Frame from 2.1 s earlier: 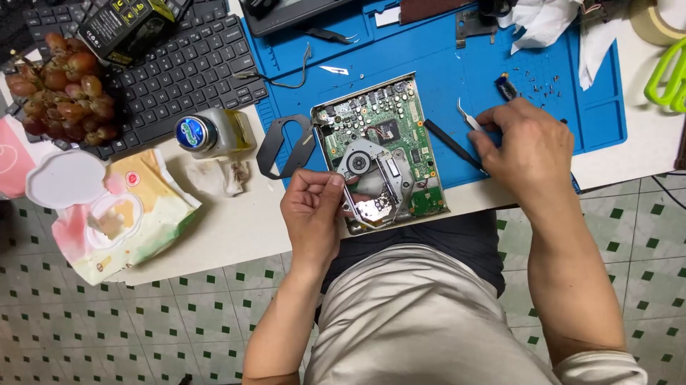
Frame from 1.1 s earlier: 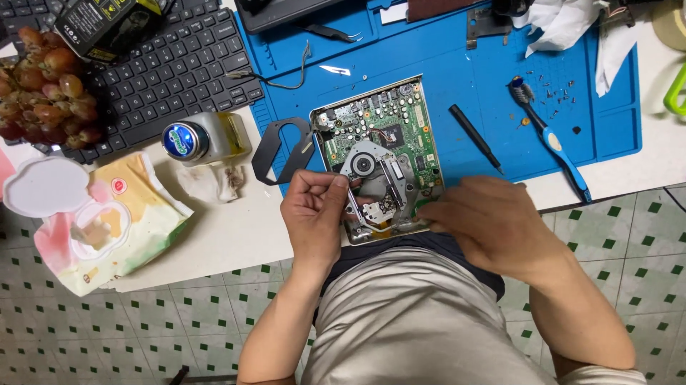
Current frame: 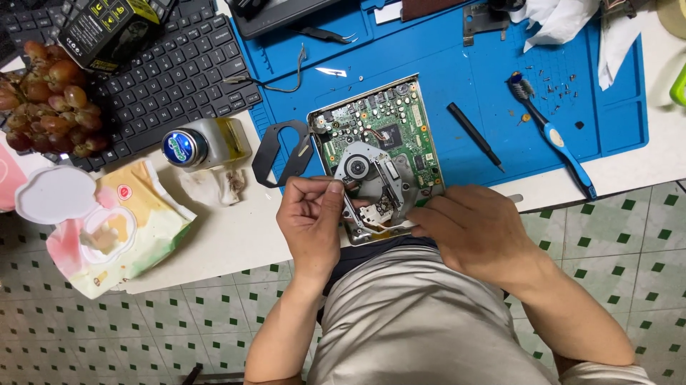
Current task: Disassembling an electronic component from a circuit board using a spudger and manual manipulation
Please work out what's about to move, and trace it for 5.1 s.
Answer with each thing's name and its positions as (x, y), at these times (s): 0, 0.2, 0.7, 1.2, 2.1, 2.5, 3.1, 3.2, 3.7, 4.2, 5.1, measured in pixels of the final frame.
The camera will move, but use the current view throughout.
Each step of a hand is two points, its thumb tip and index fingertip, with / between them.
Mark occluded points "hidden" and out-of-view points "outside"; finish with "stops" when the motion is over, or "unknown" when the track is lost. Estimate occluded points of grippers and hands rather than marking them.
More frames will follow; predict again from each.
metal optical drive laser mechanism: (370, 187) (369, 187) (372, 190) (371, 190) (368, 175) (351, 175) (342, 184) (343, 185) (325, 198) (325, 195) (241, 268)
curved silver tweezers: (411, 226) (410, 228) (415, 231) (411, 225) (413, 201) (429, 202) (410, 204) (410, 206) (425, 209) (469, 209) (457, 189)
left hand: (334, 186)/(328, 186) (333, 185)/(328, 187) (338, 187)/(331, 190) (333, 190)/(326, 192) (336, 173)/(329, 176) (318, 176)/(311, 178) (312, 183)/(306, 185) (316, 187)/(311, 188) (337, 199)/(334, 204) (342, 200)/(340, 206) (246, 271)/(257, 249)
right hand: (410, 223)/(409, 221) (418, 228)/(409, 220) (428, 231)/(413, 224) (429, 237)/(412, 223) (426, 201)/(413, 203) (431, 206)/(427, 202) (409, 202)/(411, 198) (411, 200)/(407, 196) (415, 202)/(412, 208) (422, 216)/(418, 210) (443, 180)/(433, 182)

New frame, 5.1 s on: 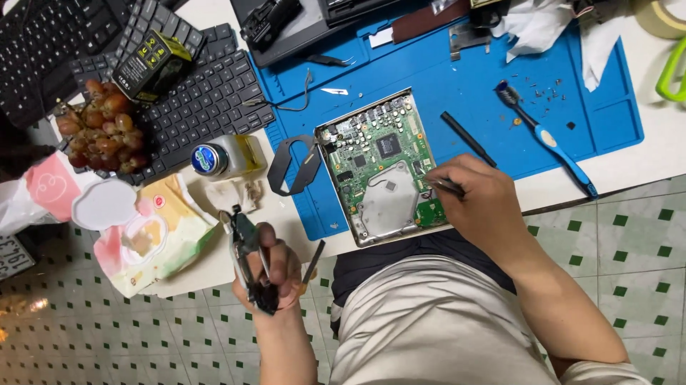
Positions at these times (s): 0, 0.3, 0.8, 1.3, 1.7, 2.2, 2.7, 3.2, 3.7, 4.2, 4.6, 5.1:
metal optical drive laser mechanism: (252, 260) (247, 270) (248, 273) (278, 250) (346, 205) (371, 195) (374, 202) (372, 203) (371, 202) (371, 200) (376, 202) (380, 203)
curved silver tweezers: (448, 186) (376, 218) (321, 225) (353, 211) (398, 231) (413, 239) (412, 241) (412, 244) (413, 242) (414, 240) (417, 237) (422, 251)
left hand: (257, 263)/(267, 244) (247, 265)/(258, 253) (235, 264)/(235, 266) (246, 252)/(242, 255) (313, 205)/(308, 211) (334, 187)/(328, 189) (338, 196)/(332, 201) (334, 197)/(327, 202) (335, 194)/(329, 198) (333, 195)/(329, 198) (340, 192)/(333, 195) (347, 192)/(341, 196)
right hand: (436, 179)/(426, 180) (381, 224)/(364, 209) (357, 216)/(330, 215) (337, 205)/(330, 199) (399, 238)/(384, 217) (420, 241)/(414, 237) (417, 242)/(420, 245) (417, 243)/(418, 244) (419, 243)/(416, 242) (416, 243)/(418, 235) (428, 242)/(420, 235) (427, 249)/(428, 249)

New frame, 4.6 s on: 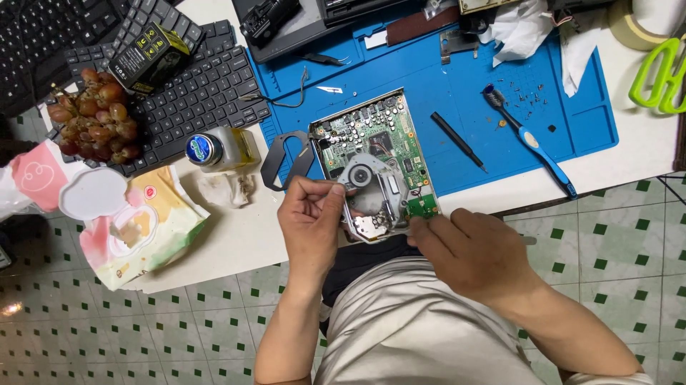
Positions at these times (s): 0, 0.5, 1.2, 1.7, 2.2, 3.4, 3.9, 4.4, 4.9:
curved silver tweezers: (412, 230) (416, 243) (417, 241) (419, 235) (418, 237) (412, 245) (413, 242) stops
left hand: (337, 187)/(330, 190) (344, 187)/(338, 191) (347, 193)/(341, 195) (350, 192)/(346, 195) (351, 191)/(346, 195) (340, 204)/(336, 209) (335, 205)/(331, 209) stops
right hand: (422, 235)/(414, 228) (421, 242)/(421, 243) (419, 242)/(425, 241) (421, 234)/(430, 239) (418, 237)/(428, 240) (416, 248)/(419, 243) (414, 248)/(419, 241) (415, 241)/(416, 236) (418, 245)/(415, 233)

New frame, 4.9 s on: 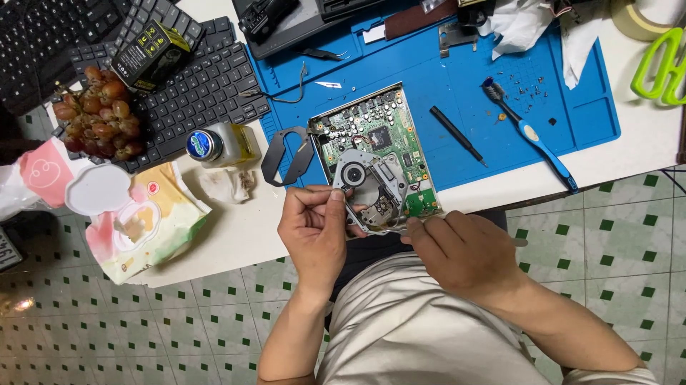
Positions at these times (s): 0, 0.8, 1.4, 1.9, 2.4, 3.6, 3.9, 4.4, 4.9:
metal optical drive laser mechanism: (368, 192) (365, 192) (367, 192) (367, 192) (375, 198) (381, 207) (382, 206) (374, 204) (371, 206)
curved silver tweezers: (406, 230) (404, 227) (405, 227) (413, 232) (430, 218) (429, 224) (436, 228) (450, 206) (440, 220)
small black rubber damper: hidden hidden hidden hidden (415, 193) (416, 210) (417, 211) (407, 208) (404, 211)
left hand: (332, 195)/(328, 199) (328, 195)/(322, 201) (333, 193)/(328, 199) (334, 199)/(327, 209) (345, 201)/(334, 210) (350, 199)/(345, 204) (348, 196)/(343, 201) (341, 196)/(335, 202) (337, 199)/(329, 205)
right hand: (415, 237)/(412, 225) (409, 225)/(412, 226) (414, 231)/(410, 223) (429, 224)/(418, 225) (406, 228)/(412, 210) (401, 228)/(408, 217) (413, 227)/(411, 215) (428, 202)/(406, 201) (418, 210)/(398, 205)

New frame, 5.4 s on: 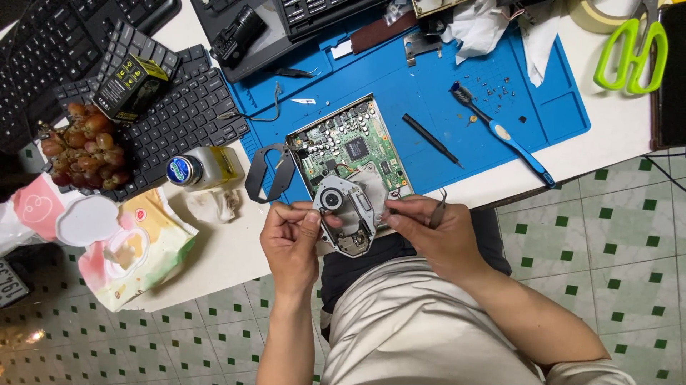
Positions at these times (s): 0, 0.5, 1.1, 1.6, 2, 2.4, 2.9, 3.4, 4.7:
curved silver tweezers: (437, 215) (424, 224) (425, 219) (430, 216) (429, 219) (427, 219) (462, 152) (480, 145) (407, 211)
small black rubber damper: hidden hidden (384, 217) (385, 219) (386, 223) (386, 221) (420, 177) (455, 133) (455, 133)
left hand: (311, 212)/(302, 218) (314, 213)/(304, 219) (316, 214)/(308, 219) (320, 213)/(313, 219) (319, 215)/(311, 220) (318, 215)/(310, 219) (310, 219)/(301, 232) (307, 221)/(300, 230) (314, 239)/(311, 238)
right hand: (389, 219)/(388, 201) (390, 220)/(385, 205) (390, 222)/(384, 202) (394, 220)/(382, 208) (392, 229)/(384, 216) (395, 218)/(384, 218) (459, 142)/(458, 136) (470, 137)/(469, 120) (387, 215)/(382, 207)

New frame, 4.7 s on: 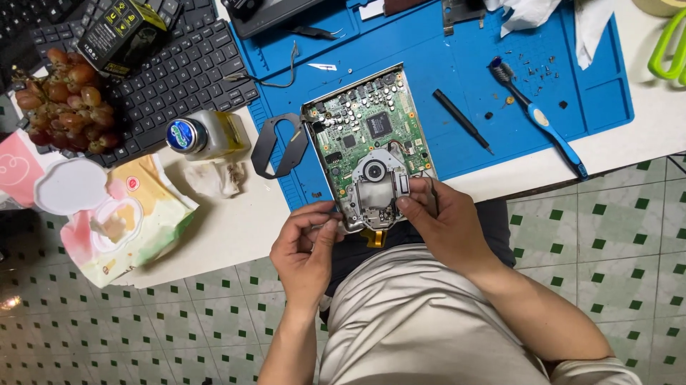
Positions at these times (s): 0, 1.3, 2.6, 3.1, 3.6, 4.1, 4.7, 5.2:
curved silver tweezers: (431, 197) (433, 229) (409, 200) (406, 202) (475, 102) (440, 88) (437, 100) (437, 100)
black precision screwdriver: (462, 121) (462, 121) (462, 121) (462, 121) (462, 121) (462, 121) (454, 107) (421, 206)
left hand: (331, 222)/(328, 220) (376, 265)/(370, 267) (374, 258)/(367, 260) (366, 247)/(361, 246) (362, 235)/(361, 236) (336, 213)/(340, 213) (348, 212)/(346, 213) (354, 215)/(351, 219)
right hand: (409, 200)/(403, 191) (413, 210)/(418, 196) (395, 203)/(399, 194) (400, 198)/(409, 201) (494, 122)/(491, 88) (461, 92)/(462, 83) (450, 116)/(462, 108) (414, 213)/(418, 201)

